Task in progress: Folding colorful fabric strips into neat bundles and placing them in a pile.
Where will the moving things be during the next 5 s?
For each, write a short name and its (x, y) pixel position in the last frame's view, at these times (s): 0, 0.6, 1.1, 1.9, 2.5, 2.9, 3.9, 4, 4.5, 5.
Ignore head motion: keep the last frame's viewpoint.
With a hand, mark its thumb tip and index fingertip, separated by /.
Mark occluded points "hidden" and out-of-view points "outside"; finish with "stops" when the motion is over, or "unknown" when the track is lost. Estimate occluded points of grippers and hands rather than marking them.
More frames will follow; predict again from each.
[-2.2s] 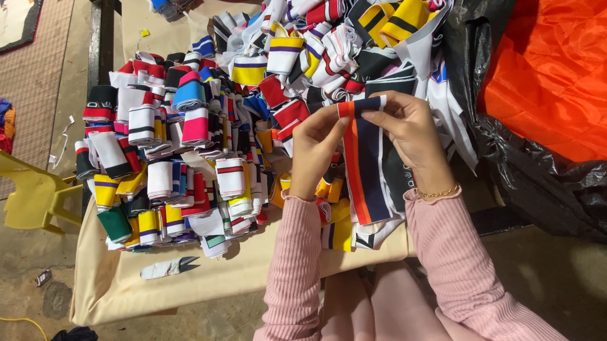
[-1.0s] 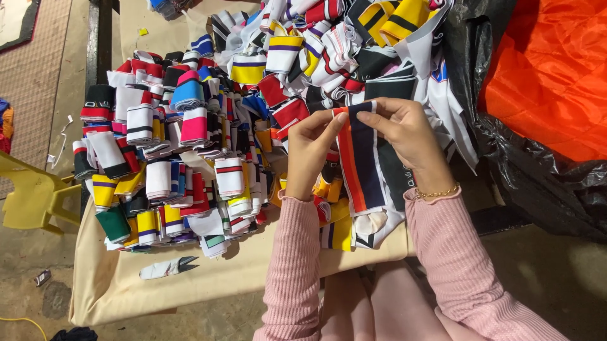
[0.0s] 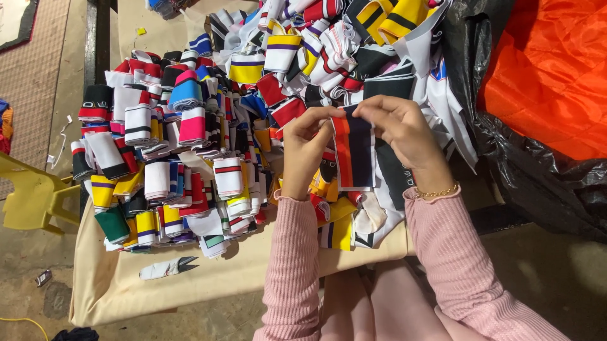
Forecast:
navy and orange fabric strip: (354, 147) (350, 132) (352, 132) (353, 126) (351, 118) (354, 117) (354, 116) (353, 116) (346, 120) (344, 138)
left hand: (331, 122)/(339, 111) (342, 117)/(339, 107) (331, 121)/(344, 115) (351, 120)/(349, 108) (348, 119)/(344, 105) (342, 121)/(341, 102) (347, 121)/(347, 103) (342, 121)/(344, 102) (341, 117)/(337, 102) (348, 145)/(343, 116)
right hand: (365, 110)/(355, 110) (353, 118)/(355, 89) (375, 103)/(359, 101) (364, 109)/(370, 79) (355, 108)/(354, 101) (361, 105)/(357, 96) (350, 119)/(357, 85) (356, 123)/(358, 96) (364, 111)/(355, 107) (349, 123)/(349, 95)

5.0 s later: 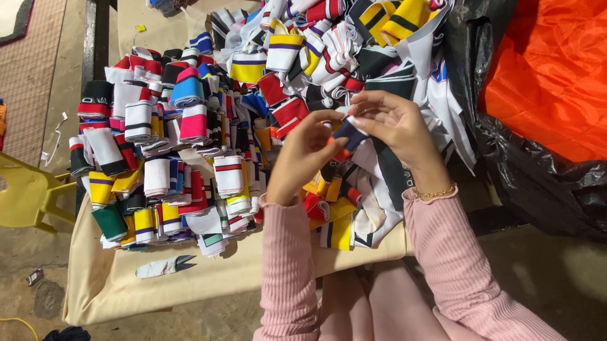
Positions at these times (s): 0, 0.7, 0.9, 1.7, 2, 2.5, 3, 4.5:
navy and orange fabric strip: (347, 138) (129, 112) (136, 115) stops
black and red lettered fabric strip: (393, 172) (393, 172) (393, 172) (393, 172) (393, 172) (374, 147) (393, 148) (340, 137)
left hand: (350, 145)/(346, 117) (117, 110)/(114, 100) (127, 113)/(123, 104) (129, 112)/(127, 108) (116, 112)/(112, 105) (334, 115)/(344, 100) (389, 148)/(387, 117) (326, 128)/(334, 109)
right hand: (351, 124)/(352, 97) (364, 111)/(357, 97) (366, 113)/(359, 101) (366, 113)/(359, 104) (366, 112)/(359, 103) (352, 130)/(347, 104) (404, 86)/(394, 82) (338, 155)/(333, 153)

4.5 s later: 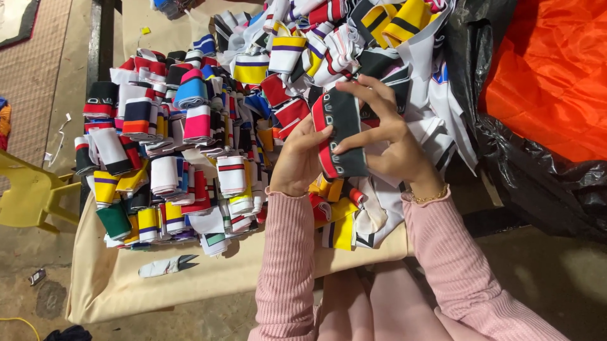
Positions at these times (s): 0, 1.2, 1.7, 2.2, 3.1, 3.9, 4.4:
black and red lettered fabric strip: (341, 134) (387, 148) (386, 152) (378, 150) (375, 150) (377, 153) (381, 151)
left hand: (328, 126)/(335, 108) (365, 204)/(361, 196) (362, 219)/(373, 197) (369, 107)/(362, 96) (369, 114)/(363, 105) (375, 116)/(363, 99) (388, 150)/(381, 144)
right hand: (340, 153)/(335, 151) (423, 76)/(427, 71) (413, 79)/(415, 72) (383, 84)/(378, 94) (384, 105)/(381, 119) (395, 108)/(387, 111) (388, 96)/(378, 108)

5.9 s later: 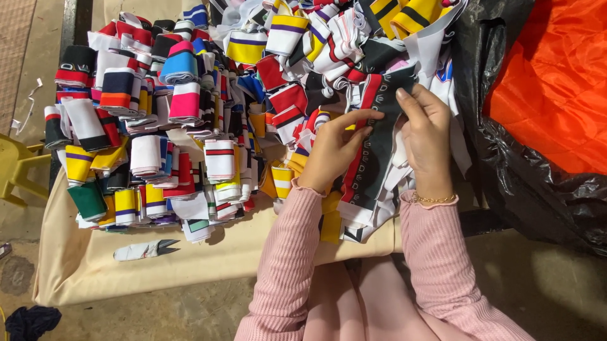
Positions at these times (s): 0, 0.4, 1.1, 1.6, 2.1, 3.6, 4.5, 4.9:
left hand: (368, 132)/(381, 113) (365, 119)/(363, 93) (351, 118)/(358, 95) (359, 113)/(354, 92) (354, 112)/(354, 87) (342, 114)/(357, 95) (359, 111)/(354, 91) (356, 112)/(356, 98)
right hand: (403, 93)/(395, 93) (387, 106)/(373, 103) (388, 111)/(376, 115) (392, 99)/(389, 80) (365, 112)/(371, 104) (368, 118)/(374, 87) (373, 109)/(374, 99) (377, 114)/(378, 102)

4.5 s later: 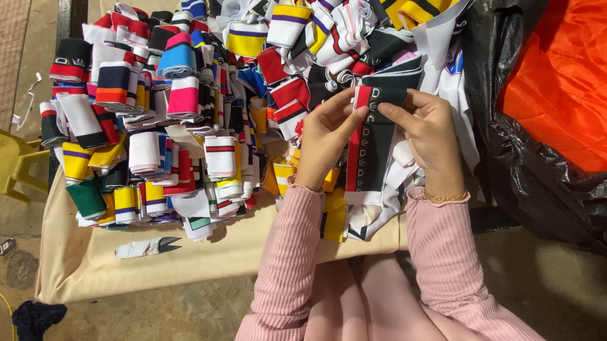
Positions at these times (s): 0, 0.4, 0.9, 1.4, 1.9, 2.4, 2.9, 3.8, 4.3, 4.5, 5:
black and red lettered fabric strip: (371, 141) (368, 136) (364, 136) (372, 129) (382, 115) (384, 114) (386, 115) (377, 116) (379, 111) (374, 120) (373, 122)
left hand: (364, 106)/(359, 85) (361, 107)/(361, 92) (353, 110)/(358, 91) (369, 119)/(353, 76) (372, 118)/(351, 73) (372, 121)/(359, 120) (377, 115)/(383, 110) (374, 105)/(370, 86) (370, 109)/(369, 89) (359, 113)/(370, 95) (351, 119)/(367, 101)
right hand: (378, 103)/(380, 93) (382, 109)/(384, 96) (377, 113)/(375, 100) (372, 121)/(380, 97) (376, 118)/(398, 71) (380, 117)/(402, 65) (382, 115)/(405, 64) (382, 102)/(379, 97) (385, 107)/(390, 90) (383, 115)/(376, 104) (392, 102)/(378, 107)

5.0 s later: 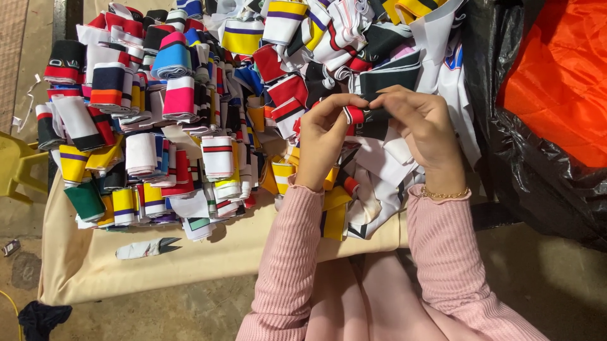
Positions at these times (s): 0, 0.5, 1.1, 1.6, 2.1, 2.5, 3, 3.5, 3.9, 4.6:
black and red lettered fabric strip: (371, 119) (371, 116) (370, 115) (379, 124) (377, 114) (366, 120) (374, 120) (360, 118) (359, 121) (387, 143)
left hand: (348, 117)/(364, 98) (363, 100)/(362, 84) (353, 104)/(354, 86) (373, 108)/(372, 101) (371, 107)/(364, 94) (359, 102)/(354, 82) (373, 106)/(370, 94) (347, 93)/(350, 91) (348, 95)/(350, 94) (379, 146)/(366, 168)
right hand: (389, 99)/(376, 104) (384, 97)/(377, 95) (366, 120)/(368, 104) (386, 97)/(389, 86) (379, 99)/(385, 75) (368, 127)/(362, 99) (388, 97)/(391, 91) (372, 133)/(370, 87) (369, 121)/(369, 101) (392, 92)/(393, 84)

